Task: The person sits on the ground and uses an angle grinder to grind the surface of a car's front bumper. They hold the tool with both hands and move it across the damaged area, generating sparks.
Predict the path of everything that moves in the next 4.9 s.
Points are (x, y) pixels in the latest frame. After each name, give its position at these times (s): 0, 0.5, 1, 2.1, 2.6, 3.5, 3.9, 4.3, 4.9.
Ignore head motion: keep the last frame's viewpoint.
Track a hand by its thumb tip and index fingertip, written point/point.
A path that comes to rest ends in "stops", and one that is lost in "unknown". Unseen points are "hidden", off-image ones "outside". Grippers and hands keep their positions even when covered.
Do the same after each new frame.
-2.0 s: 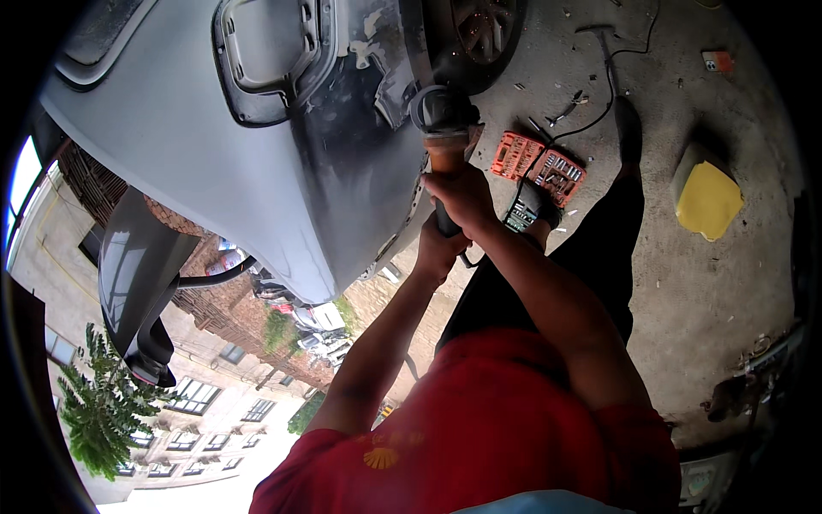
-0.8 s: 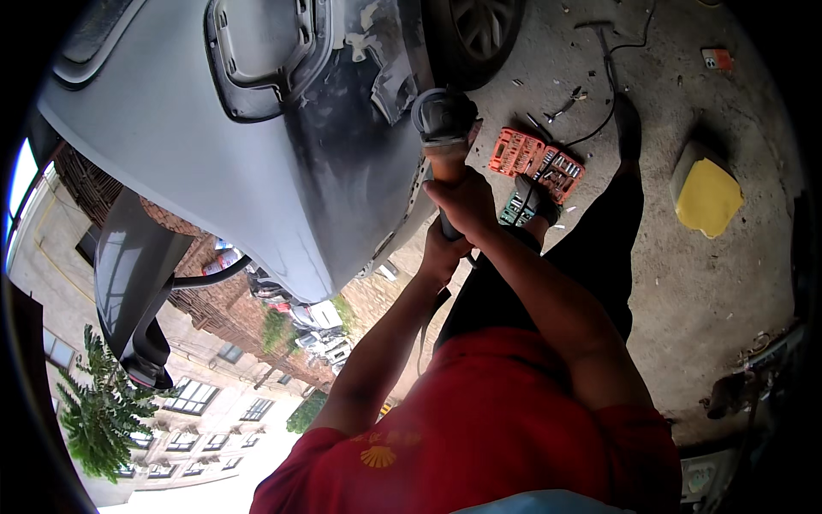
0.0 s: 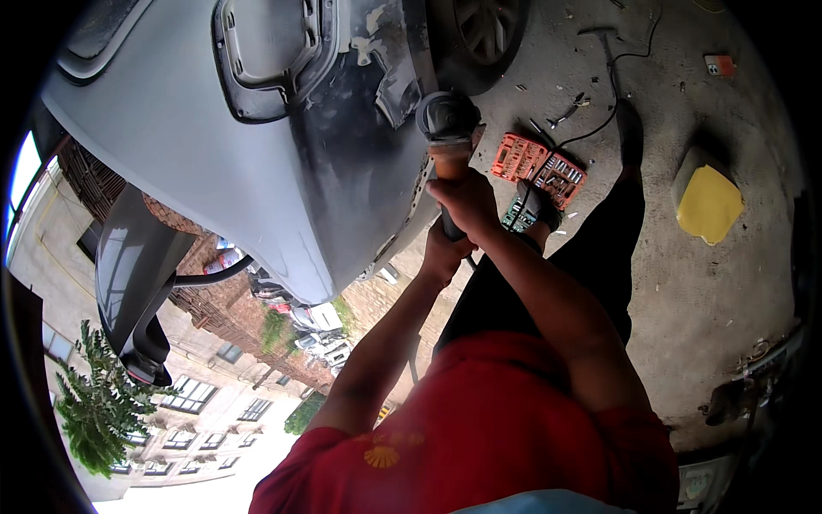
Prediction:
orange and black angle grinder: (451, 161) (441, 151) (426, 150) (434, 137) (432, 123) (439, 128) (427, 148) (423, 138) (429, 147)
left hand: (479, 237)/(468, 216) (470, 228)/(451, 213) (462, 225)/(443, 207) (466, 215)/(449, 201) (466, 206)/(446, 192) (467, 207)/(451, 195) (462, 225)/(446, 210) (462, 219)/(447, 203) (463, 225)/(451, 210)
right hand: (430, 183)/(443, 192) (417, 177)/(421, 178) (401, 173)/(409, 172) (405, 160)/(412, 159) (403, 150)/(410, 149) (409, 149)/(416, 150) (401, 172)/(410, 173) (396, 166)/(408, 168) (401, 171)/(410, 172)

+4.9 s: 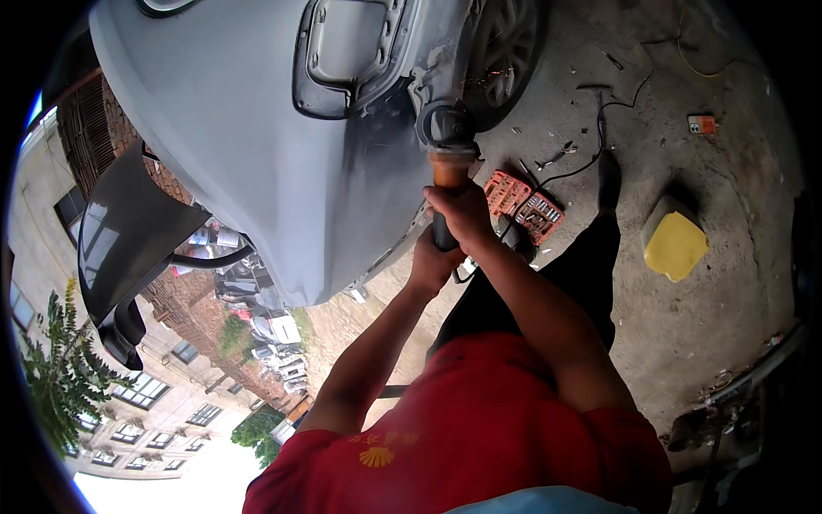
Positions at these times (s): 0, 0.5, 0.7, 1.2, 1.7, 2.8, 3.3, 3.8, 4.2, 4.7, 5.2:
orange and black angle grinder: (450, 172) (451, 150) (456, 164) (448, 158) (443, 148) (443, 149) (447, 141) (452, 153) (451, 150) (446, 133) (458, 143)
left hand: (468, 242)/(457, 229) (467, 233)/(455, 220) (470, 238)/(457, 225) (462, 238)/(450, 223) (457, 233)/(444, 219) (466, 231)/(457, 213) (466, 228)/(457, 212) (470, 234)/(462, 216) (468, 232)/(460, 210) (469, 219)/(459, 201) (474, 224)/(466, 209)
right hand: (425, 189)/(430, 190) (427, 172)/(433, 175) (429, 178)/(436, 181) (423, 178)/(429, 180) (415, 169)/(422, 172) (416, 170)/(425, 173) (418, 165)/(427, 166) (423, 169)/(433, 169) (421, 170)/(431, 169) (418, 156)/(428, 157) (428, 159)/(438, 162)

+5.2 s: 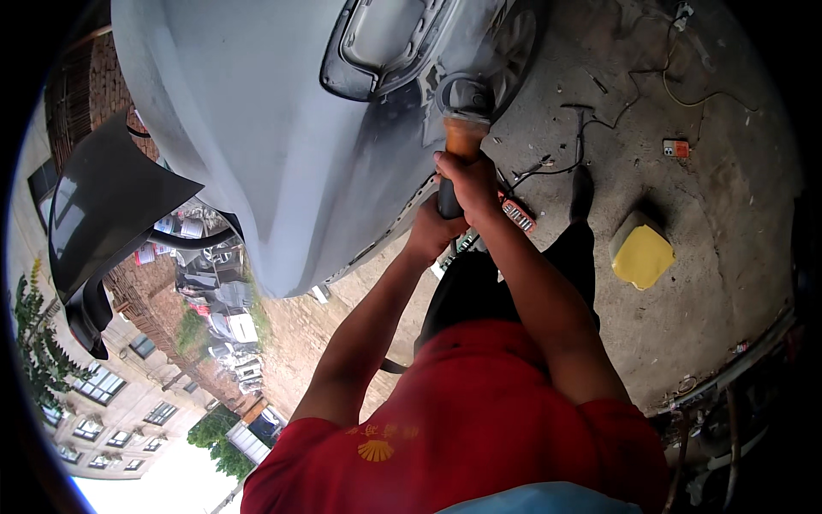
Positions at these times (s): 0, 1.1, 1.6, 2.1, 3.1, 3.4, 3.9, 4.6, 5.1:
orange and black angle grinder: (462, 141) (483, 137) (473, 154) (463, 162) (458, 130) (463, 139) (461, 127) (450, 139) (461, 122)
left hand: (471, 218)/(461, 204) (495, 211)/(478, 194) (488, 225)/(466, 210) (474, 230)/(460, 218) (470, 207)/(459, 191) (472, 213)/(462, 197) (475, 205)/(462, 187) (476, 213)/(460, 191) (486, 202)/(471, 183)
right hand: (435, 153)/(441, 158) (468, 137)/(468, 142) (453, 167)/(455, 168) (440, 171)/(442, 172) (433, 147)/(438, 147) (438, 152)/(443, 156) (438, 143)/(444, 145) (427, 156)/(443, 154) (438, 141)/(451, 146)

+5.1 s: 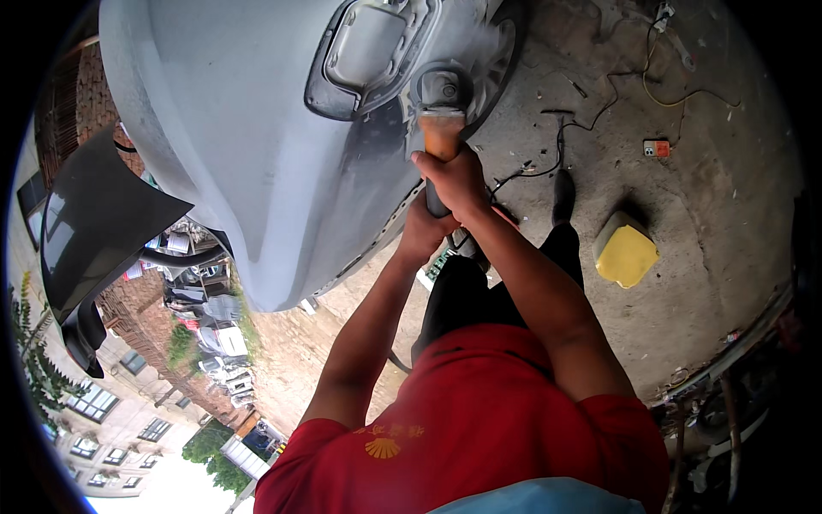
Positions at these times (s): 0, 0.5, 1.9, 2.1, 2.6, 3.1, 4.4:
orange and black angle grinder: (441, 137) (454, 109) (455, 109) (450, 120) (430, 155) (441, 143) (436, 162)
left hand: (466, 215)/(452, 197) (468, 190)/(456, 173) (480, 193)/(468, 171) (473, 203)/(462, 182) (453, 236)/(445, 214) (458, 220)/(439, 204) (460, 231)/(439, 213)
right hand: (418, 157)/(431, 161) (423, 125)/(434, 129) (425, 126)/(439, 133) (421, 136)/(435, 144) (403, 173)/(421, 177) (414, 160)/(419, 162) (415, 181)/(421, 183)

